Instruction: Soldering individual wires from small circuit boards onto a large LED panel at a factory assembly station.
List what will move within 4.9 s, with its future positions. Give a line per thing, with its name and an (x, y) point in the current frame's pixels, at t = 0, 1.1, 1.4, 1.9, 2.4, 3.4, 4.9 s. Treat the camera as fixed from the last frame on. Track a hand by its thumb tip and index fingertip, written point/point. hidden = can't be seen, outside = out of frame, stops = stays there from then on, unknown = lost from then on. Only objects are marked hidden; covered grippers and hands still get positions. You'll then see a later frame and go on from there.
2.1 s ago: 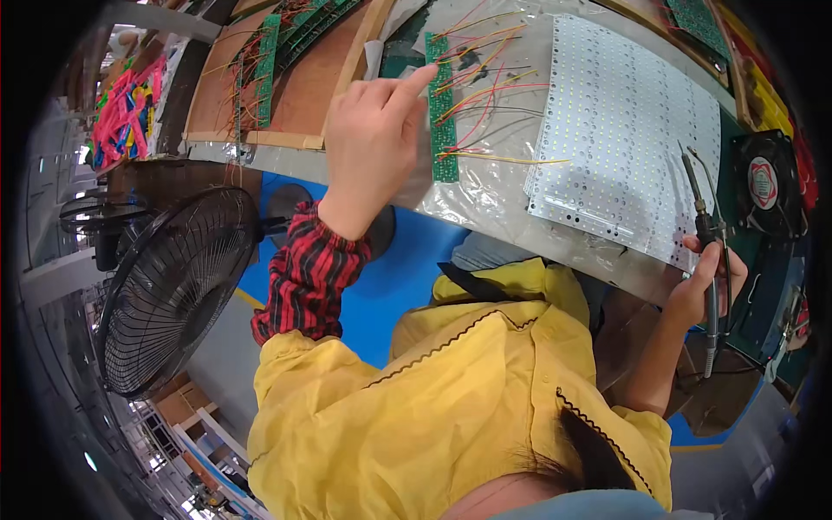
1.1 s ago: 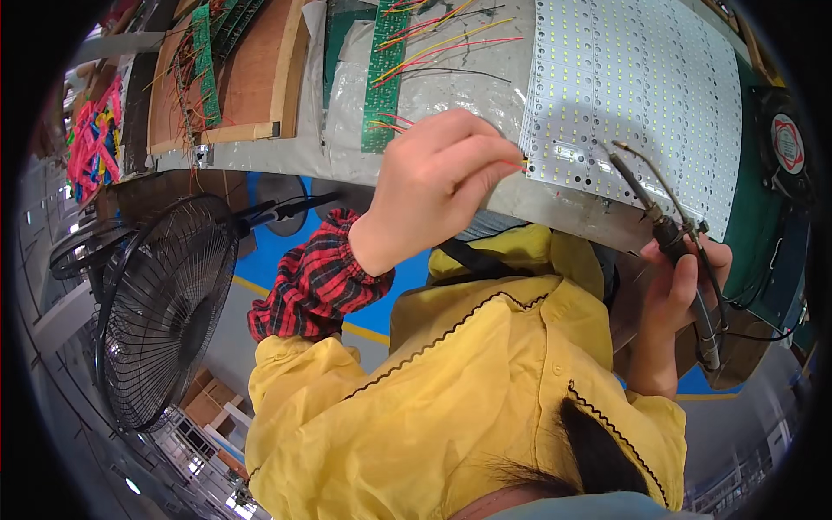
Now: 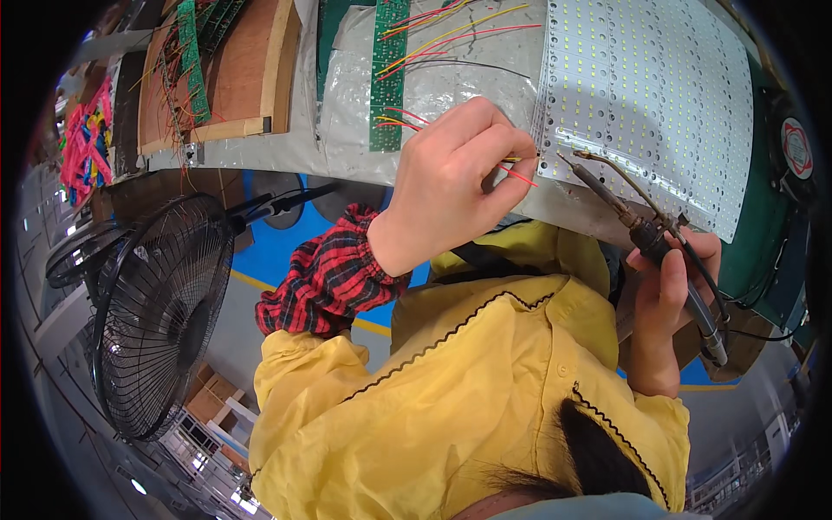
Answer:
soldering iron with solder feed tube: (650, 240) (637, 251) (630, 251) (685, 238) (678, 240) (683, 237) (650, 240)
left hand: (519, 160)/(521, 152) (514, 173)/(515, 169) (517, 171)/(518, 170) (512, 161)/(519, 138) (393, 87)/(392, 76) (497, 100)/(502, 86) (520, 144)/(522, 141)
right hand: (672, 254)/(676, 238) (656, 262)/(667, 250) (648, 263)/(662, 249) (703, 250)/(706, 234) (684, 238)/(691, 235) (688, 235)/(698, 232) (662, 251)/(677, 240)

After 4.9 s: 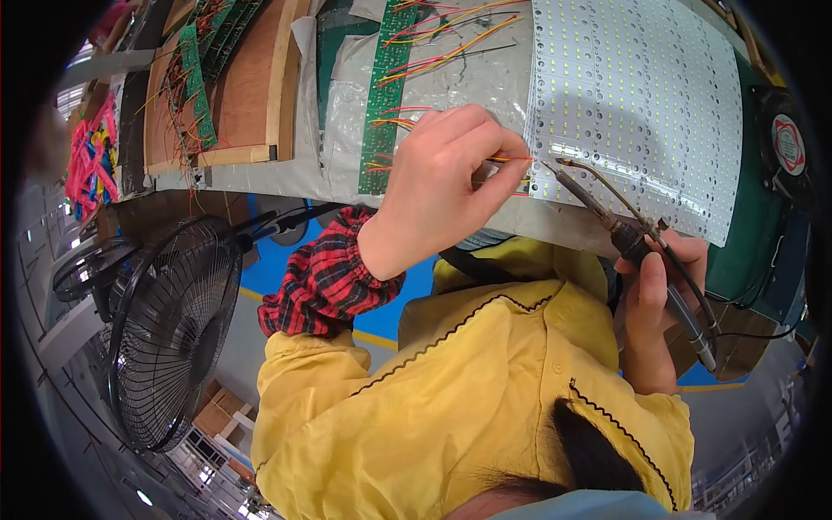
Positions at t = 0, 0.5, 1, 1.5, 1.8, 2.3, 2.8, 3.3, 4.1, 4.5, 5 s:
soldering iron with solder feed tube: (634, 247) (633, 242) (636, 249) (624, 253) (668, 240) (678, 226) (680, 228) (641, 229) (652, 228) (635, 238) (650, 238)
left hand: (507, 162)/(509, 160) (512, 161)/(509, 157) (508, 174)/(509, 166) (507, 176)/(509, 166) (506, 174)/(507, 167) (383, 78)/(391, 66) (512, 158)/(526, 148) (512, 140)/(512, 131) (513, 139)/(513, 127) (517, 159)/(514, 151) (515, 153)/(511, 152)
right hand: (646, 257)/(661, 246) (646, 257)/(660, 244) (652, 264)/(666, 247) (639, 266)/(655, 250) (686, 260)/(698, 240) (699, 250)/(700, 227) (700, 249)/(706, 228) (659, 245)/(674, 229) (672, 244)/(679, 224) (647, 252)/(665, 239) (660, 255)/(676, 240)

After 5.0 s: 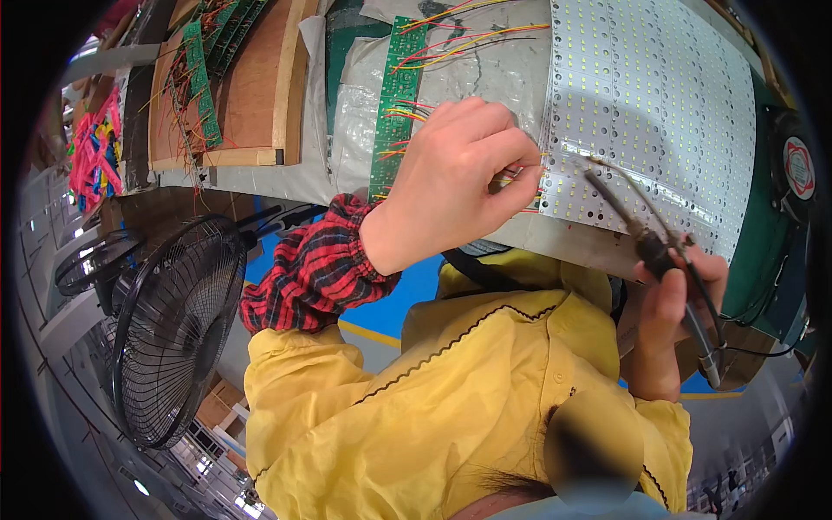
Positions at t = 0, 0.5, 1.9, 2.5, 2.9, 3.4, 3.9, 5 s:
soldering iron with solder feed tube: (657, 257) (694, 231) (659, 230) (648, 224) (658, 226) (651, 232) (647, 234) (690, 230)
left hand: (526, 166)/(522, 164) (424, 53)/(429, 16) (530, 142)/(526, 135) (532, 134)/(524, 128) (529, 133)/(525, 129) (524, 143)/(531, 136) (527, 145)/(531, 136) (517, 121)/(540, 113)
right hand: (666, 275)/(683, 260) (713, 245)/(719, 231) (678, 244)/(690, 231) (659, 234)/(679, 223) (671, 240)/(686, 224) (669, 237)/(681, 232) (660, 244)/(677, 234) (711, 247)/(713, 230)

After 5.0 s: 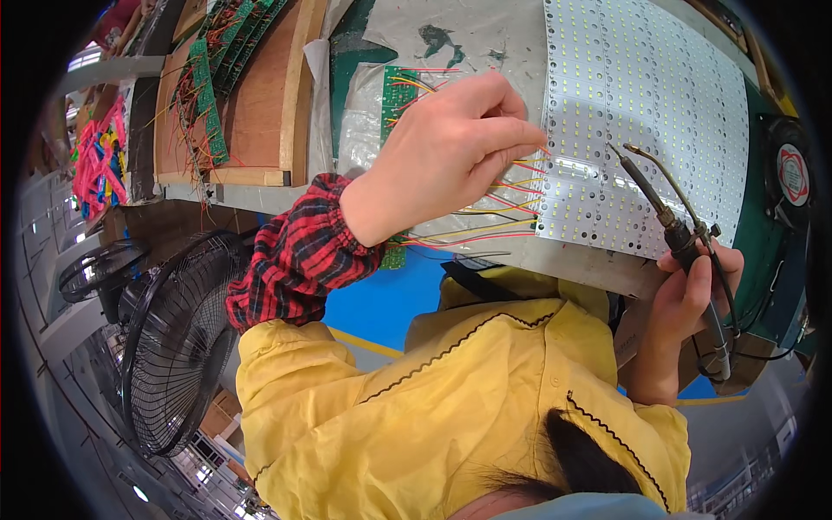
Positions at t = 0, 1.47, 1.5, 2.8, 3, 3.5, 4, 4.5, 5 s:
soldering iron with solder feed tube: (681, 246) (648, 231) (654, 231) (662, 224) (696, 218) (720, 235) (726, 234) (739, 235) (747, 220)
green circuit board strip with wires: (205, 101) (205, 101) (205, 101) (205, 101) (205, 101) (205, 101) (192, 146) (528, 12) (452, 11)
left hand: (515, 146)/(537, 139) (529, 153)/(522, 147) (530, 153)/(522, 147) (532, 140)/(524, 135) (531, 139)/(523, 132) (565, 154)/(611, 83) (216, 100)/(200, 108) (454, 0)/outside (452, 30)/(450, 17)
right hand: (702, 262)/(704, 245) (669, 237)/(678, 227) (672, 238)/(680, 227) (678, 234)/(685, 221) (683, 241)/(718, 220) (703, 231)/(732, 220) (714, 241)/(739, 230) (733, 246)/(750, 232) (743, 237)/(757, 223)

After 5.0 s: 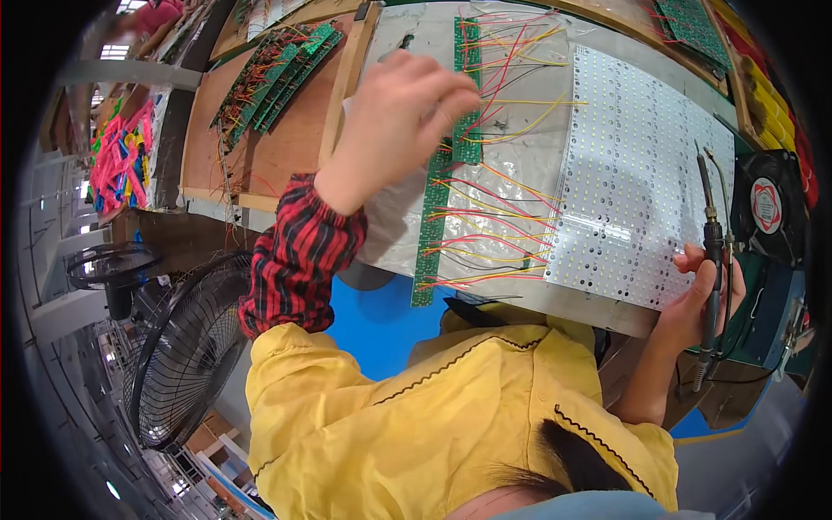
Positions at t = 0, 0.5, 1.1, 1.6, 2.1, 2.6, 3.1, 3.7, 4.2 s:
soldering iron with solder feed tube: (714, 250) (710, 253) (661, 257) (643, 253) (653, 254) (644, 262) (639, 260) (681, 260) (682, 259)
left hand: (467, 103)/(465, 91) (498, 147)/(527, 141) (546, 182)/(547, 176) (550, 183)/(544, 174) (548, 182)/(540, 175) (542, 193)/(545, 186) (545, 194)/(544, 189) (475, 86)/(456, 74) (514, 130)/(509, 111)
right hand: (709, 265)/(725, 252) (708, 268)/(723, 253) (678, 262)/(677, 255) (656, 255)/(662, 249) (670, 261)/(672, 252) (660, 265)/(665, 258) (653, 261)/(659, 255) (699, 271)/(695, 256) (700, 269)/(692, 256)

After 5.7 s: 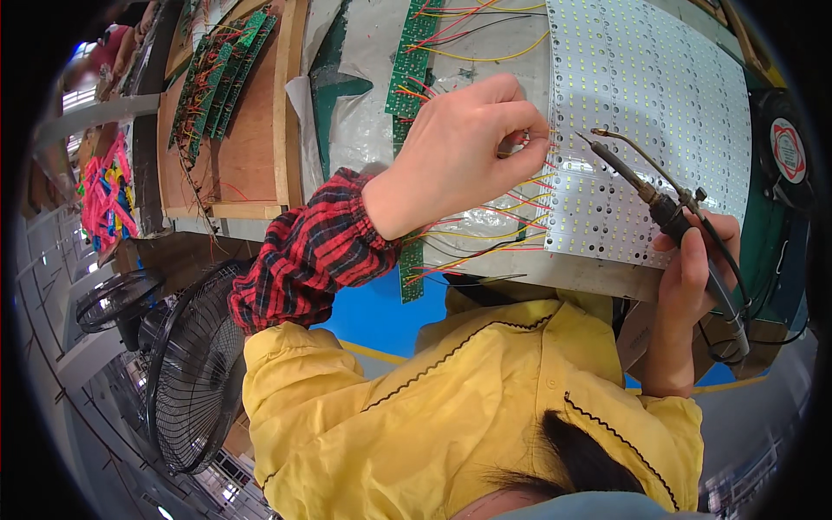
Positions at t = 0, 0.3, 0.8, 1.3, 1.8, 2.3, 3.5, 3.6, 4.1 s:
soldering iron with solder feed tube: (671, 221) (678, 217) (687, 216) (695, 221) (696, 223) (701, 224) (687, 211) (677, 201) (659, 193)
green circuit board strip with wires: (416, 39) (416, 39) (386, 16) (419, 114) (419, 101) (418, 81) stops
left hand: (533, 144)/(535, 133) (528, 143)/(530, 130) outside (445, 150)/(425, 113) (429, 126)/(427, 108) (532, 142)/(552, 120) (542, 116)/(533, 112) stops
right hand: (691, 231)/(689, 214) (700, 229)/(696, 212) (709, 226)/(701, 213) (719, 237)/(706, 213) (720, 240)/(707, 214) (725, 241)/(712, 214) (715, 222)/(705, 209) (698, 206)/(698, 201) (678, 195)/(683, 193)

